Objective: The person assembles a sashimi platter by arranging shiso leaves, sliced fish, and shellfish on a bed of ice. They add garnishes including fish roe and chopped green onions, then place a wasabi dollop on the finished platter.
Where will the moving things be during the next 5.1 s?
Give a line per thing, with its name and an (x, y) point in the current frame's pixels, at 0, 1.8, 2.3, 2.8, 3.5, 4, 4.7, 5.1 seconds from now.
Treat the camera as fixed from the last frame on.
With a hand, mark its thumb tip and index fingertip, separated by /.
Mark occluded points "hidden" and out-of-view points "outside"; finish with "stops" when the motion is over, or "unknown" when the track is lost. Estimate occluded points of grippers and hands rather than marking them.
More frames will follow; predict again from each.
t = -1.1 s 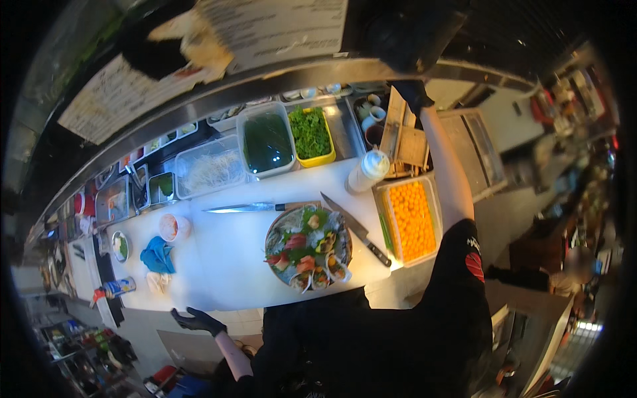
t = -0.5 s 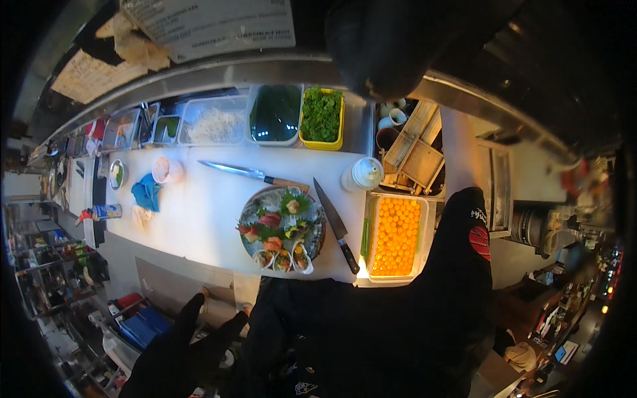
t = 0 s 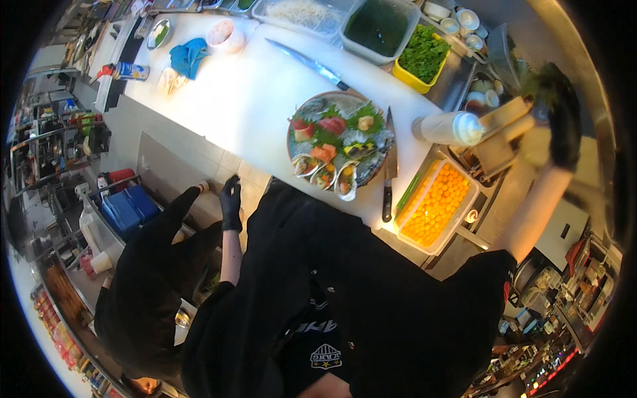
left hand: (238, 184)/(236, 176) (307, 150)/(308, 133) (298, 147)/(300, 137) (298, 143)/(299, 133) (297, 155)/(300, 142) (301, 150)/(307, 141) (297, 151)/(302, 142) (293, 150)/(292, 137)
right hand: (552, 85)/(548, 68) (314, 148)/(307, 139) (315, 154)/(304, 130) (307, 151)/(290, 129) (311, 140)/(305, 130) (312, 153)/(301, 136) (309, 147)/(305, 139) (311, 144)/(307, 136)

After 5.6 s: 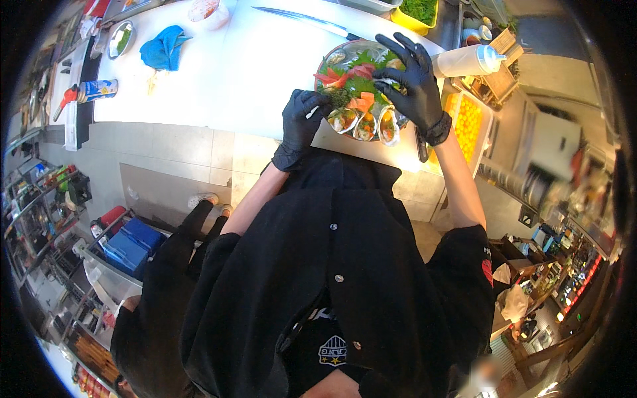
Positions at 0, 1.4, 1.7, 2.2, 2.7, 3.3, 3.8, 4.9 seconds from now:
left hand: (325, 108)/(325, 98) (326, 114)/(321, 107) (320, 106)/(318, 98) (324, 111)/(322, 100) (312, 112)/(309, 106) (257, 154)/(254, 150) (255, 154)/(251, 147) (382, 155)/(390, 146)
right hand: (379, 85)/(377, 75) (346, 107)/(333, 97) (337, 96)/(324, 82) (339, 104)/(330, 88) (517, 59)/(521, 54) outside outside (444, 127)/(434, 113)

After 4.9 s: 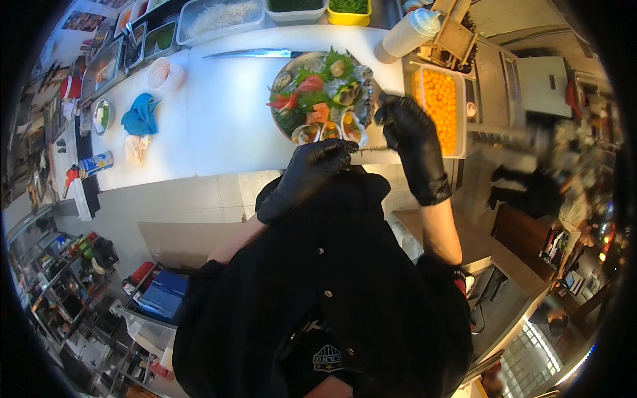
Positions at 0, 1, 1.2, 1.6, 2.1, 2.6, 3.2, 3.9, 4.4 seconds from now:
thin herb sprig: (370, 149) (354, 174) (343, 177) (353, 161) (370, 168) (371, 173) hidden hidden hidden
left hand: (347, 159)/(354, 148) (315, 159)/(315, 133) (332, 181)/(341, 166) (346, 168)/(349, 148) (347, 168)/(346, 145) (364, 187)/(369, 181) (330, 182)/(331, 171) (300, 151)/(302, 142) (301, 151)/(302, 140)
right hand: (397, 111)/(385, 100) (353, 165)/(354, 157) (342, 168)/(342, 158) (353, 162)/(350, 142) (390, 152)/(386, 135) (379, 168)/(378, 150) (344, 181)/(341, 168) (367, 145)/(368, 129) (344, 143)/(335, 136)

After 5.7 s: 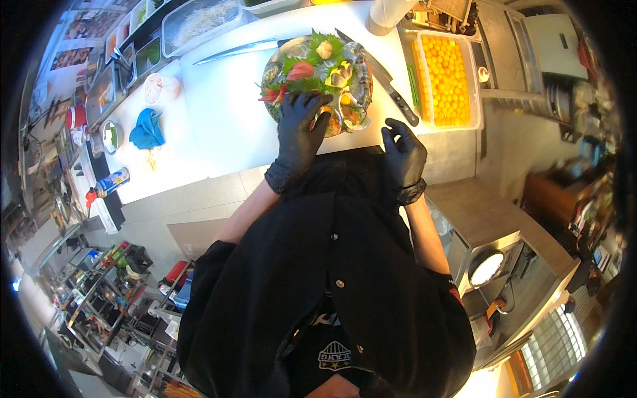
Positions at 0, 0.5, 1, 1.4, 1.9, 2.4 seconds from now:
left hand: (328, 116)/(331, 102) (343, 124)/(338, 114) (362, 148)/(364, 131) (267, 106)/(266, 98) (138, 126)/(131, 128) (192, 131)/(189, 129)
right hand: (384, 131)/(389, 122) (348, 140)/(347, 137) (376, 139)/(377, 135) (344, 128)/(337, 110) (387, 116)/(385, 105) (403, 105)/(404, 98)

